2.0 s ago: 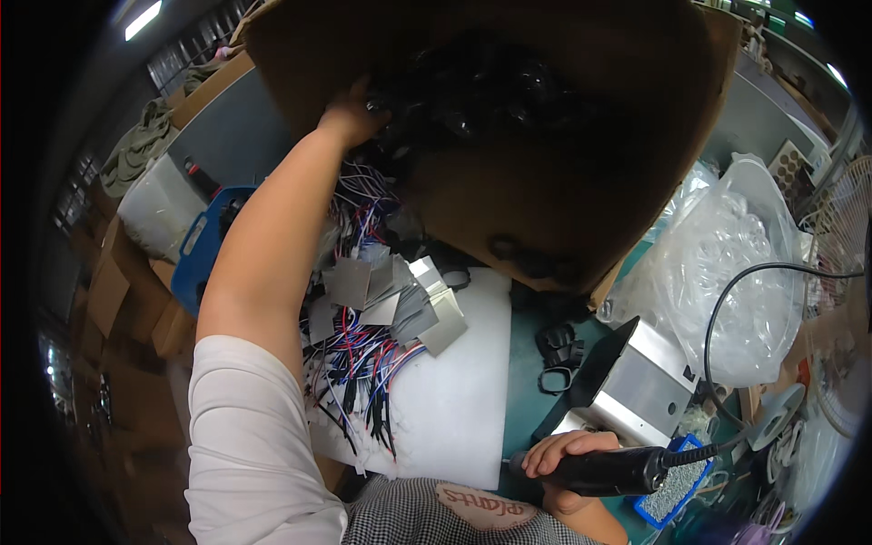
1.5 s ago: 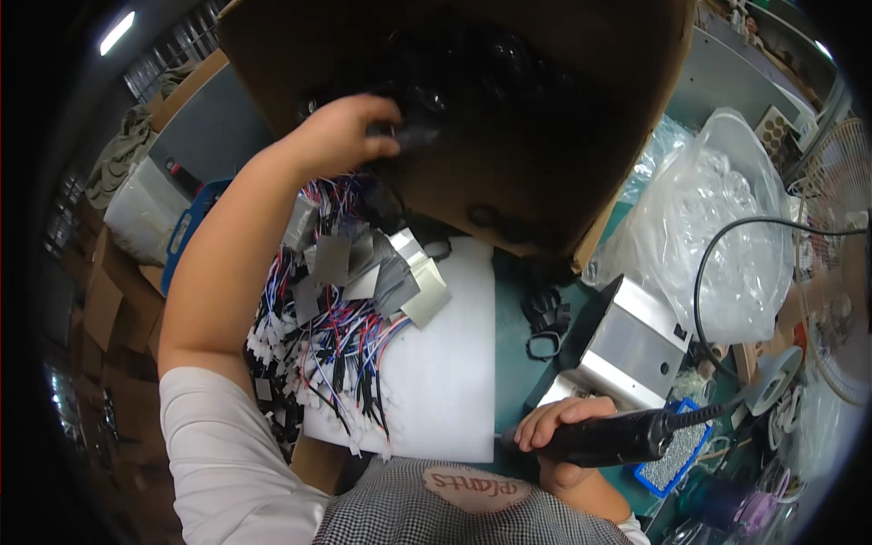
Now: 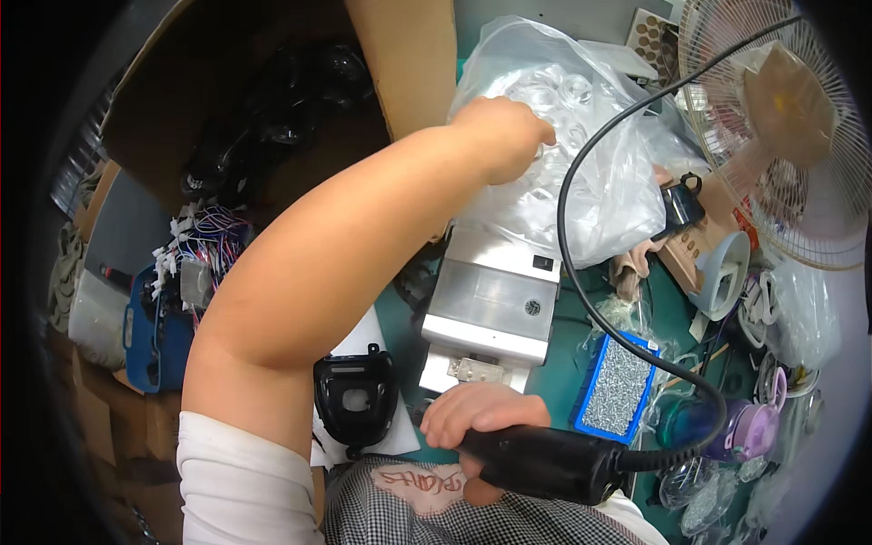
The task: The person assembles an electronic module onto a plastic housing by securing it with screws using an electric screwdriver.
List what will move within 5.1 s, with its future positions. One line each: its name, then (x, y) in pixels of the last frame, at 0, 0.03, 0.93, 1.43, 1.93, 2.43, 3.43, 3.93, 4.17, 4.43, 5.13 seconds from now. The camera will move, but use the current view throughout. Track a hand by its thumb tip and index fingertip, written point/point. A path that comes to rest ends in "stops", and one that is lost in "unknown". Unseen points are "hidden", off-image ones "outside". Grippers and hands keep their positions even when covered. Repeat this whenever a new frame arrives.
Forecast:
black electric screwdriver: (531, 459) (534, 460) (478, 440) (445, 433) (446, 429) (465, 427) (465, 419) (451, 414) (450, 416) (450, 413) (468, 412)
clear plastic lens: hidden hidden (344, 349) (366, 396) (360, 397) stops
black plastic retaining ring: hidden hidden hidden hidden hidden hidden (348, 292) (356, 397) (360, 398) (361, 396) (352, 398)
left hand: (523, 149)/(536, 138) (522, 152)/(535, 140) (337, 344)/(334, 335) (357, 398)/(350, 391) (363, 418)/(356, 395) (398, 299)/(403, 284) (356, 310)/(353, 280) (349, 419)/(343, 414) (354, 418)/(347, 412) (352, 418)/(348, 410) (224, 331)/(213, 288)
right hand: (469, 492)/(485, 420) (472, 483)/(485, 421) (472, 491)/(477, 397) (455, 492)/(452, 388) (437, 472)/(458, 391) (473, 496)/(461, 386) (469, 477)/(462, 372) (474, 482)/(456, 367) (476, 483)/(454, 368) (476, 483)/(462, 364) (480, 462)/(479, 360)

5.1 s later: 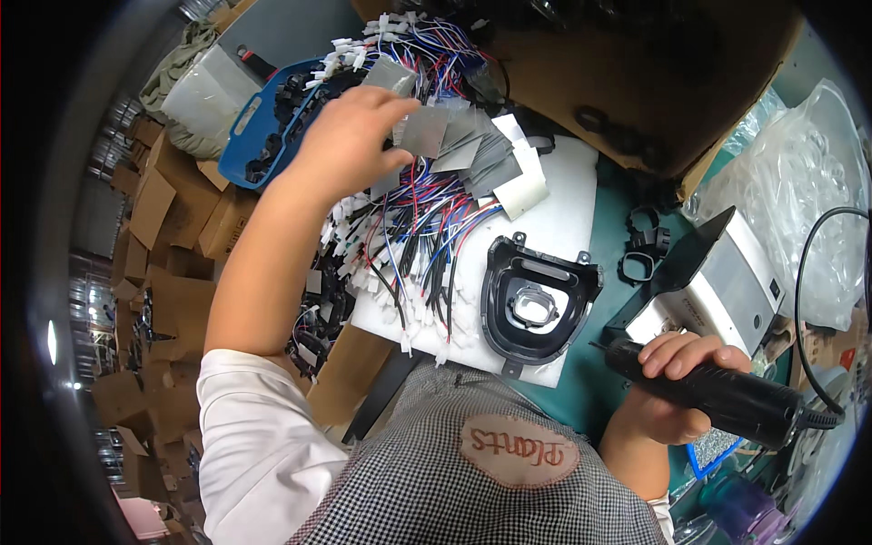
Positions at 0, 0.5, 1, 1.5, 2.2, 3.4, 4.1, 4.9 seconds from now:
black electric screwdriver: (703, 390) (699, 384) (709, 390) (750, 462) (736, 473) (714, 470) (708, 451) (702, 437)
square metal module with wires: (424, 132) (431, 132) (294, 56) (402, 220) (469, 236) (479, 230) (479, 230) (486, 226)
small silver screw: hidden hidden hidden hidden (655, 395) (600, 399) (567, 405) (560, 387)
left hand: (397, 156)/(413, 102) (422, 155)/(452, 98) (333, 93)/(293, 11) (362, 282)/(424, 177) (460, 268)/(482, 200) (552, 393)/(580, 365) (564, 409)/(560, 416) (471, 264)/(487, 198)
right hand: (697, 444)/(727, 345) (692, 433)/(722, 339) (700, 438)/(731, 344) (727, 542)/(805, 438) outside/(795, 451) outside/(787, 458) (747, 520)/(784, 424) (737, 507)/(772, 402)

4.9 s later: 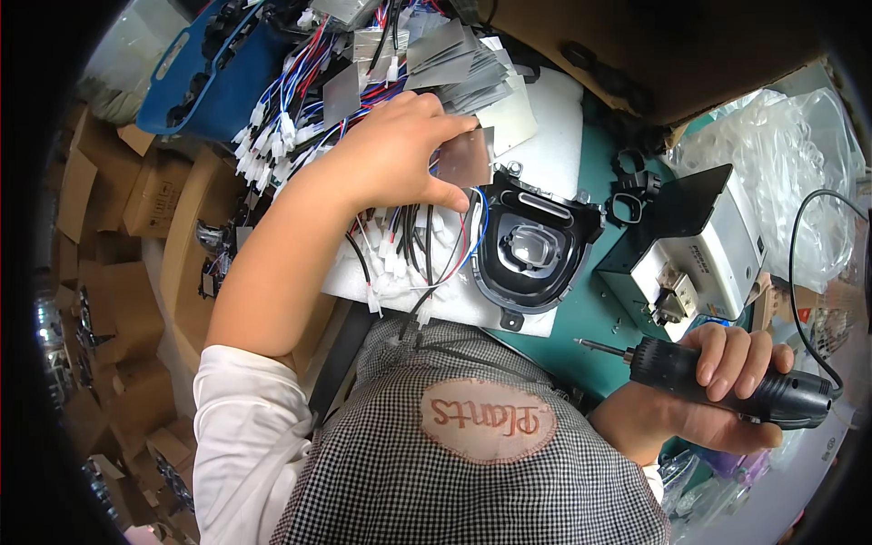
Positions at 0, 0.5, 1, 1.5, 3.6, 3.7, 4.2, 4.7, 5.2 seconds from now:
black electric screwdriver: (732, 383) (733, 368) (722, 342) (709, 313) (592, 239) (591, 238) (572, 228) (575, 229) (690, 299)
black plastic housing: (533, 245) (533, 245) (547, 254) (546, 256) (496, 251) (495, 251) (489, 247) (482, 237) (509, 241)
square metal module with wires: (465, 158) (427, 220) (534, 240) (535, 242) (497, 239) (496, 238) (490, 235) (487, 227) (515, 234)
small silver screw: (578, 341) (586, 315) (586, 270) (581, 247) hidden hidden hidden hidden hidden
left hand: (446, 202)/(467, 125) (367, 299)/(450, 176) (518, 269)/(549, 202) (518, 271)/(548, 206) (512, 273)/(540, 211) (510, 274)/(539, 211) (501, 272)/(527, 202) (483, 270)/(508, 194) (488, 272)/(511, 196)
right hand: (771, 443)/(791, 350) (769, 443)/(793, 336) (714, 451)/(771, 304) (706, 409)/(741, 265) (574, 267)/(554, 229) (573, 265)/(552, 229) (579, 234)/(530, 207) (576, 234)/(537, 210) (658, 373)/(645, 259)

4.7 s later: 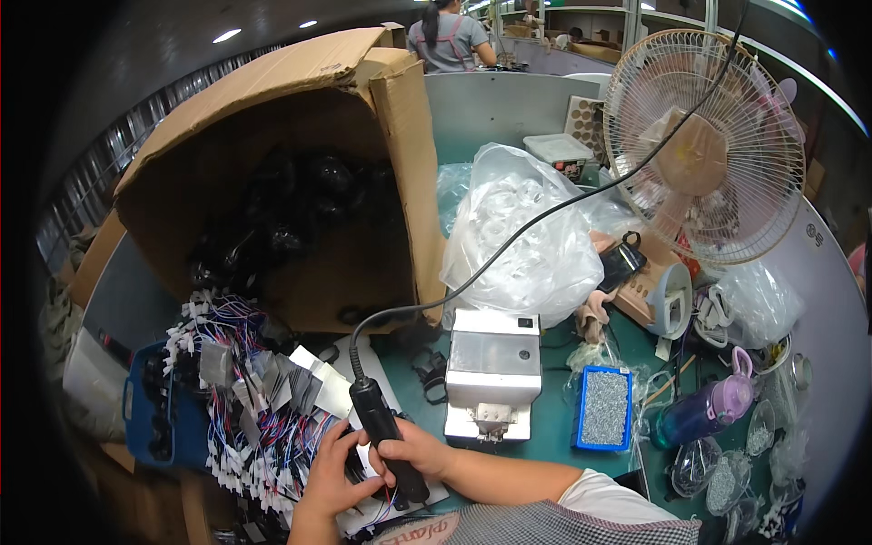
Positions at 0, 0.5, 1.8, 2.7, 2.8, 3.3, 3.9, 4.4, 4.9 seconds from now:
black electric screwdriver: (387, 439) (431, 440) (541, 456) (508, 473) (512, 469) (497, 463) (391, 472) (374, 471) (350, 475)
black plastic housing: (367, 467) (384, 459) (402, 465) (386, 460) (386, 460) (386, 460) (401, 462) stops
square metal module with wires: (365, 461) (385, 453) (398, 457) (387, 460) (387, 460) (387, 460) (401, 457) stops
small silver screw: hidden hidden (469, 462) (420, 493) (420, 494) (416, 507) (344, 484) (333, 480) hidden
left hand: (382, 484)/(359, 437) (386, 483)/(362, 437) (395, 485)/(372, 439) (436, 501)/(436, 491) (433, 500)/(435, 492) (426, 521)/(432, 504) (402, 486)/(376, 441) stops
right hand: (379, 444)/(367, 441) (429, 489)/(397, 439) (539, 488)/(546, 425) (561, 508)/(525, 428) (568, 501)/(529, 424) (554, 469)/(498, 405) (442, 530)/(366, 440) (413, 525)/(351, 443) (376, 528)/(331, 456)

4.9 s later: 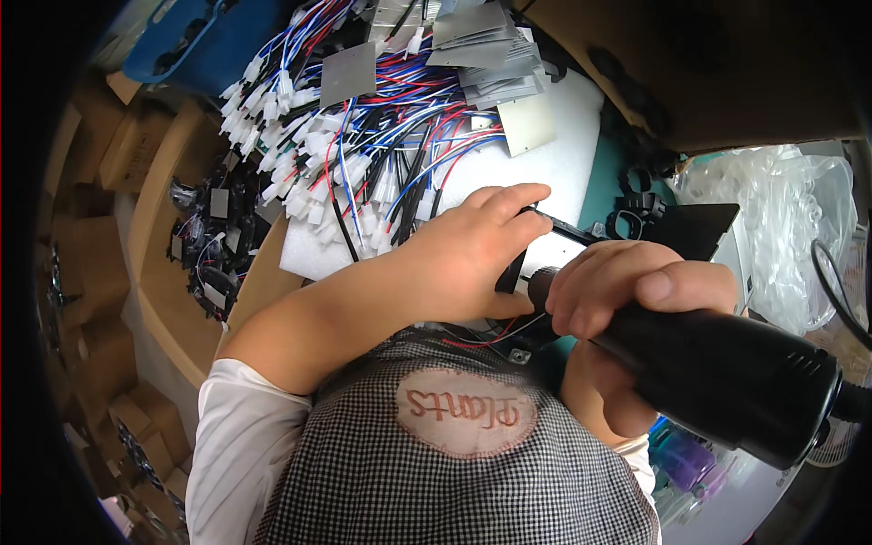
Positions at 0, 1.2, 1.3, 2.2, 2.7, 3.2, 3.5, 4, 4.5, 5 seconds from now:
black electric screwdriver: (681, 357) (711, 369) (715, 375) (701, 376) (710, 366) (691, 375) (705, 371) (730, 379) (724, 414) (727, 428)
black plastic housing: (549, 266) (535, 270) (533, 269) (221, 217) hidden hidden hidden hidden hidden hidden
black plastic housing: hidden hidden hidden hidden hidden hidden outside (553, 206) (570, 275) (562, 271)
left hand: (511, 304)/(547, 226) (504, 296)/(528, 213) (498, 292)/(520, 206) (179, 196)/(184, 185) outside outside outside (507, 254)/(539, 248) (606, 272)/(646, 271) (777, 213)/(780, 209)
right hand: (604, 455)/(663, 284) (732, 444)/(764, 315) (746, 455)/(784, 331) (718, 430)/(723, 338) (689, 402)/(692, 328) (669, 389)/(656, 341) (686, 417)/(677, 340) (710, 428)/(718, 349) (687, 455)/(730, 377) (685, 468)/(738, 396)

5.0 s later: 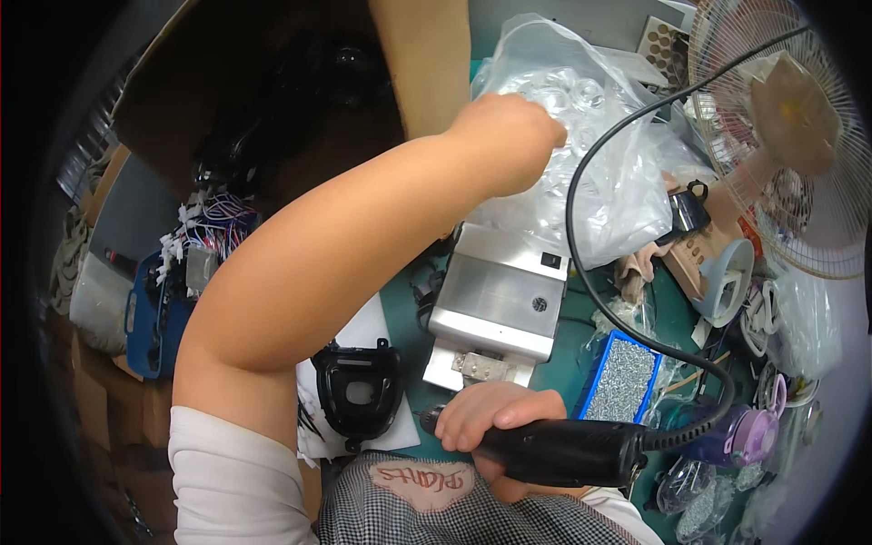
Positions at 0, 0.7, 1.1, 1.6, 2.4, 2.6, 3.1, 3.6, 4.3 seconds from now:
black electric screwdriver: (548, 448) (546, 421) (530, 407) (511, 403) (482, 410) (479, 413) (479, 407) (484, 406) (489, 401)
clear plastic lens: hidden (544, 143) (466, 137) (359, 253) (351, 391) (361, 392) stops
black plastic retaining ring: hidden hidden hidden hidden (411, 296) (411, 296) (411, 296) (411, 296) (370, 292)
left hand: (536, 156)/(546, 144) (548, 164)/(539, 139) (458, 124)/(471, 136) (342, 248)/(357, 238) (334, 383)/(330, 378) (348, 386)/(345, 383) (369, 422)/(364, 396) (407, 337)/(411, 314) (364, 320)/(354, 312)
right hand: (491, 512)/(506, 415) (511, 475)/(510, 389) (519, 460)/(509, 373) (498, 449)/(498, 365) (508, 468)/(493, 357) (505, 471)/(491, 359) (505, 470)/(490, 359) (499, 467)/(489, 365) (507, 463)/(490, 361)

